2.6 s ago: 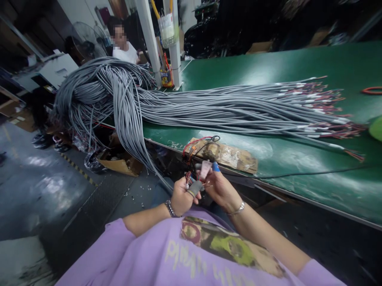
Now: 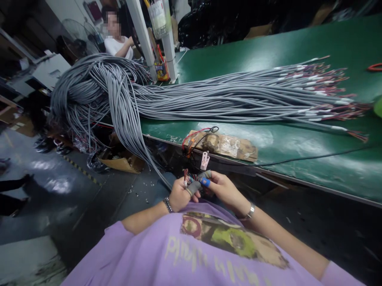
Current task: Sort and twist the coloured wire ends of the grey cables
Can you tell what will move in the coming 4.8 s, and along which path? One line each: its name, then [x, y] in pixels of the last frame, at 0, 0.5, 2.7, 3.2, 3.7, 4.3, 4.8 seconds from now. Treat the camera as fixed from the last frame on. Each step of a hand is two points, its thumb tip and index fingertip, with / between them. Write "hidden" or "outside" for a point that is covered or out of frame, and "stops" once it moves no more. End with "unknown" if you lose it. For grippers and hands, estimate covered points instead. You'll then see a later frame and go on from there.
grey cable with coloured wire ends: [162, 176] [161, 174] [190, 181] [184, 175] stops
left hand: [204, 182]/[196, 190] [196, 176]/[195, 184] [253, 167]/[243, 178] [241, 162]/[234, 172] [232, 161]/[229, 171] [232, 168]/[224, 177] [235, 168]/[226, 179]
right hand: [198, 179]/[200, 182] [207, 167]/[207, 172] unknown

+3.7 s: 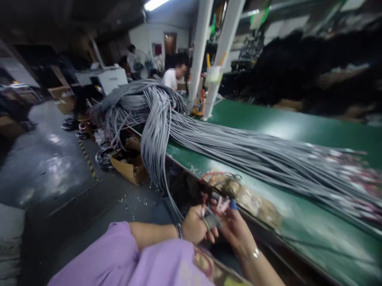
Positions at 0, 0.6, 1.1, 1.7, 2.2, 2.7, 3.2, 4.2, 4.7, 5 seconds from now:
grey cable with coloured wire ends: [172, 201] [171, 197] [172, 198] [172, 196] [173, 196] [173, 198] [170, 203] [174, 198] [165, 198] [160, 179]
left hand: [221, 210]/[217, 220] [218, 216]/[210, 223] [221, 218]/[210, 226] [215, 219]/[207, 226] [215, 215]/[209, 224] [221, 217]/[210, 224] [221, 224]/[211, 231] [220, 217]/[207, 222] [203, 204]/[197, 213] [174, 175]/[173, 185]

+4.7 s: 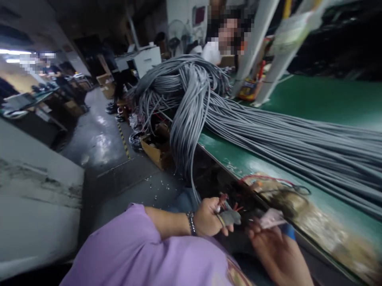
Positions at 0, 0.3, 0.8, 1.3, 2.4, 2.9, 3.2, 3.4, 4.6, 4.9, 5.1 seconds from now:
grey cable with coloured wire ends: [194, 190] [190, 170] [200, 188] [200, 182] [197, 192] [195, 203] [193, 206] [193, 208] [199, 204] stops
left hand: [243, 209]/[231, 214] [208, 169]/[204, 178] [261, 220]/[242, 220] [254, 230]/[243, 224] [255, 225]/[255, 235] [258, 261]/[258, 245] [266, 270]/[254, 256] [264, 274]/[256, 262] [265, 281]/[245, 256] [262, 270]/[246, 255] [272, 282]/[251, 260]
right hand: [282, 221]/[265, 221] [263, 220]/[260, 222] [283, 211]/[259, 210] [280, 212]/[262, 207] unknown

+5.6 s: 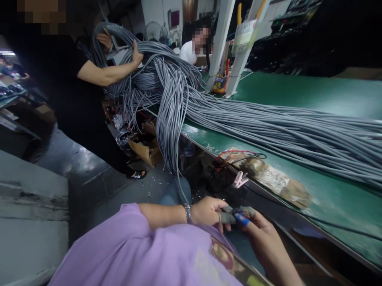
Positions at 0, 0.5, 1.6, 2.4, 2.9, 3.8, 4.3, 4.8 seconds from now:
grey cable with coloured wire ends: [180, 185] [182, 185] [184, 182] [179, 171] [179, 167] [180, 167] [177, 179] [177, 168]
left hand: [245, 222]/[231, 220] [246, 225]/[232, 222] [250, 238]/[235, 231] [237, 202]/[225, 209] [233, 202]/[221, 205] [231, 203]/[218, 205] [241, 210]/[232, 216] [236, 196]/[225, 203]
right hand: [235, 212]/[238, 218] [237, 216]/[240, 220] [244, 223]/[243, 222] [233, 203]/[236, 210] [229, 197]/[229, 202] [225, 196]/[227, 202] unknown

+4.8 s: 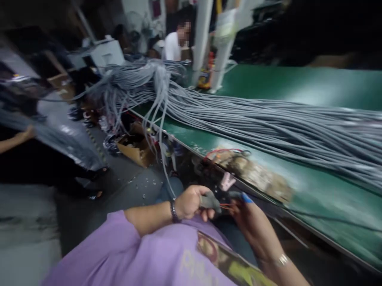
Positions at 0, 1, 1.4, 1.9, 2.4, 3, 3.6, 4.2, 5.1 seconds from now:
grey cable with coloured wire ends: [167, 175] [169, 165] [169, 165] [171, 170] stops
left hand: [226, 199]/[216, 206] [223, 198]/[213, 199] [223, 200]/[213, 201] [224, 197]/[216, 202] [224, 198]/[215, 201] [218, 195]/[211, 199] [220, 196]/[211, 200] [228, 219]/[216, 217] [219, 199]/[212, 206]

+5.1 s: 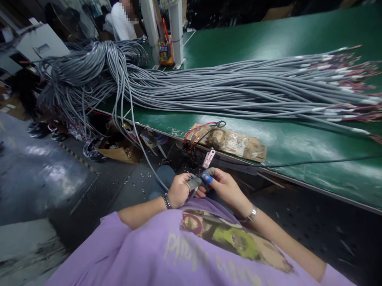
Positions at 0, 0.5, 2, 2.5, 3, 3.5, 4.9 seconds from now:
left hand: [204, 178]/[201, 185] [204, 178]/[200, 184] [201, 175]/[195, 179] [201, 175]/[195, 179] [202, 175]/[195, 179] [204, 175]/[198, 178] [207, 178]/[201, 181]
right hand: [201, 174]/[204, 179] [197, 176]/[201, 177] [201, 175]/[203, 179] [202, 175]/[205, 180] [201, 176]/[205, 181] [210, 155]/[201, 163] [215, 146]/[203, 155]

